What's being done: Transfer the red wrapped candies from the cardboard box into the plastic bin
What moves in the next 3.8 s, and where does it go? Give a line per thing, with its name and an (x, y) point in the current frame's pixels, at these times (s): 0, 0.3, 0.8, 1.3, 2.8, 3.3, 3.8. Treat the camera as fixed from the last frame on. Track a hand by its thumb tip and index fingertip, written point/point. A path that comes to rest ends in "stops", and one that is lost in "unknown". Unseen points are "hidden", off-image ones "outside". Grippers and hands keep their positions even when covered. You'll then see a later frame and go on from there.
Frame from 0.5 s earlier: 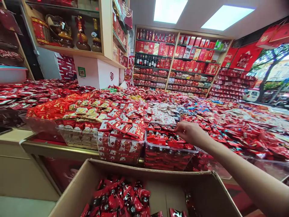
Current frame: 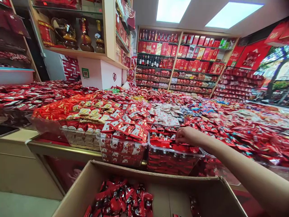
red and black wrapped candy: hidden hidden (145, 200) (148, 199) (170, 137) hidden hidden
right hand: (176, 140)/(177, 142) (176, 134)/(177, 136) (167, 179)/(164, 178) (155, 203)/(155, 203) (172, 138)/(170, 139) outside outside

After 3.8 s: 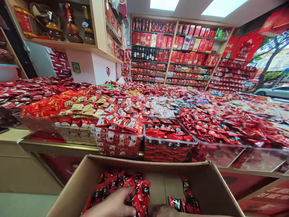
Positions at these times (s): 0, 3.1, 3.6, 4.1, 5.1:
red and black wrapped candy: hidden (154, 120) (150, 125) (148, 125) (150, 132)
right hand: outside (155, 118)/(154, 117) (152, 122)/(153, 124) (152, 127)/(153, 128) (153, 128)/(154, 129)

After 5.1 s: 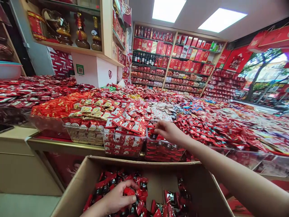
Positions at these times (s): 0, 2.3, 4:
red and black wrapped candy: (130, 193) (131, 190) (144, 165)
left hand: (137, 198)/(138, 190) (130, 197)/(139, 187) (145, 171)/(149, 162)
right hand: (156, 130)/(157, 131) (158, 124)/(157, 126) (149, 172)/(152, 166)

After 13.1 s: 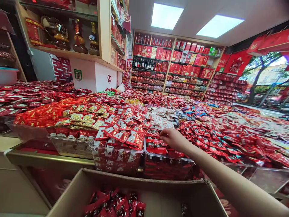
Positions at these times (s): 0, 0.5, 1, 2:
red and black wrapped candy: hidden hidden outside (140, 205)

